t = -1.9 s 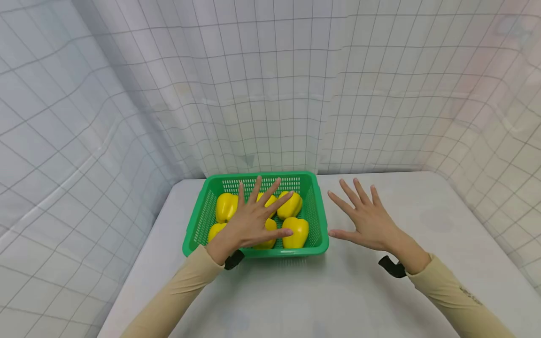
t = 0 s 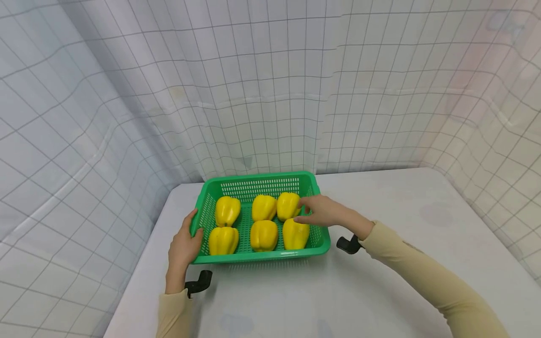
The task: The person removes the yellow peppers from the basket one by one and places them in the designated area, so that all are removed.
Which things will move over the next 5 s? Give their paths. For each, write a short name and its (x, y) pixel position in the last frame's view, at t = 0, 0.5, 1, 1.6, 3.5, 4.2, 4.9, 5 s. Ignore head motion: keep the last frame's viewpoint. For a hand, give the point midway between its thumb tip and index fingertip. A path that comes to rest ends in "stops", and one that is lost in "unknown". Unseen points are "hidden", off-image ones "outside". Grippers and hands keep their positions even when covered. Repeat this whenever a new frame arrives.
yellow bell pepper: (296, 234) (296, 234) (296, 235) (296, 235) (292, 226) (293, 220) (297, 212) (298, 210)
right hand: (287, 215) (282, 218) (281, 227) (279, 228) (276, 213) (277, 208) (285, 201) (286, 200)

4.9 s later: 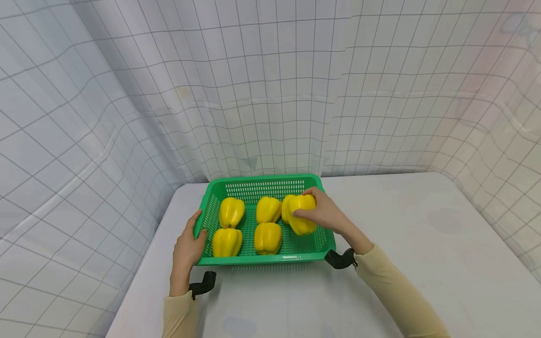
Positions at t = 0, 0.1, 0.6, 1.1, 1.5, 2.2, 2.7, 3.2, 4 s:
yellow bell pepper: (302, 215) (303, 213) (311, 207) (322, 198) (332, 194) (345, 190) (348, 191) (347, 195) (344, 198)
right hand: (290, 204) (291, 202) (301, 195) (315, 187) (325, 183) (337, 180) (339, 182) (338, 185) (335, 188)

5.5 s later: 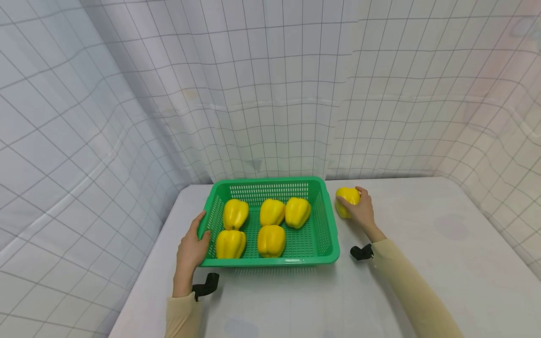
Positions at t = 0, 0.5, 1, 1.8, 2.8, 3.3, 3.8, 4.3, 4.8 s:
right hand: (340, 192) (340, 193) (340, 193) (339, 185) (313, 175) (295, 186) (289, 193) (288, 196) (287, 199)

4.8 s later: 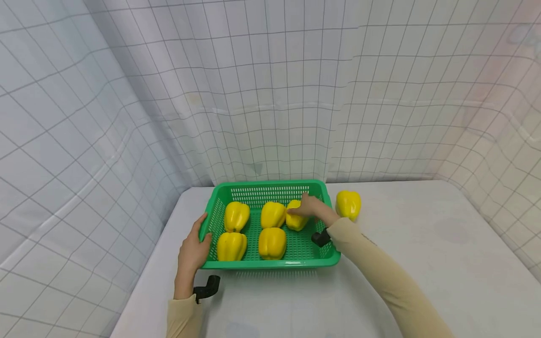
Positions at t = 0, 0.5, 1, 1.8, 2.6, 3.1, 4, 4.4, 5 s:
yellow bell pepper: (297, 215) (296, 216) (295, 217) (293, 213) (294, 204) (298, 198) (314, 188) (328, 183) (350, 182)
right hand: (288, 201) (286, 205) (285, 208) (283, 202) (285, 194) (289, 189) (304, 179) (319, 174) (342, 173)

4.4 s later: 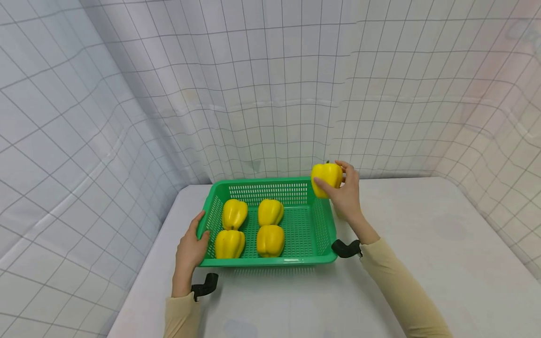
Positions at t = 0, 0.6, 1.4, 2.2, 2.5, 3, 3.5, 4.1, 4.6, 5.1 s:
yellow bell pepper: (326, 180) (348, 179) (369, 184) (374, 192) (374, 195) (372, 200) stops
right hand: (317, 171) (340, 170) (364, 176) (371, 184) (371, 186) (369, 192) stops

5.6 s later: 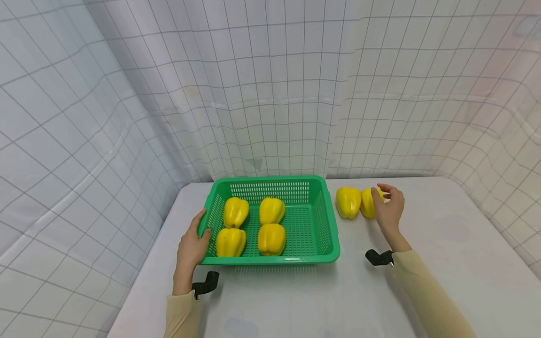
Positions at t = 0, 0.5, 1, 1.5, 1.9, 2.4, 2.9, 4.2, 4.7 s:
right hand: (367, 187) (339, 181) (306, 188) (278, 206) (267, 219) (265, 228) (261, 230) stops

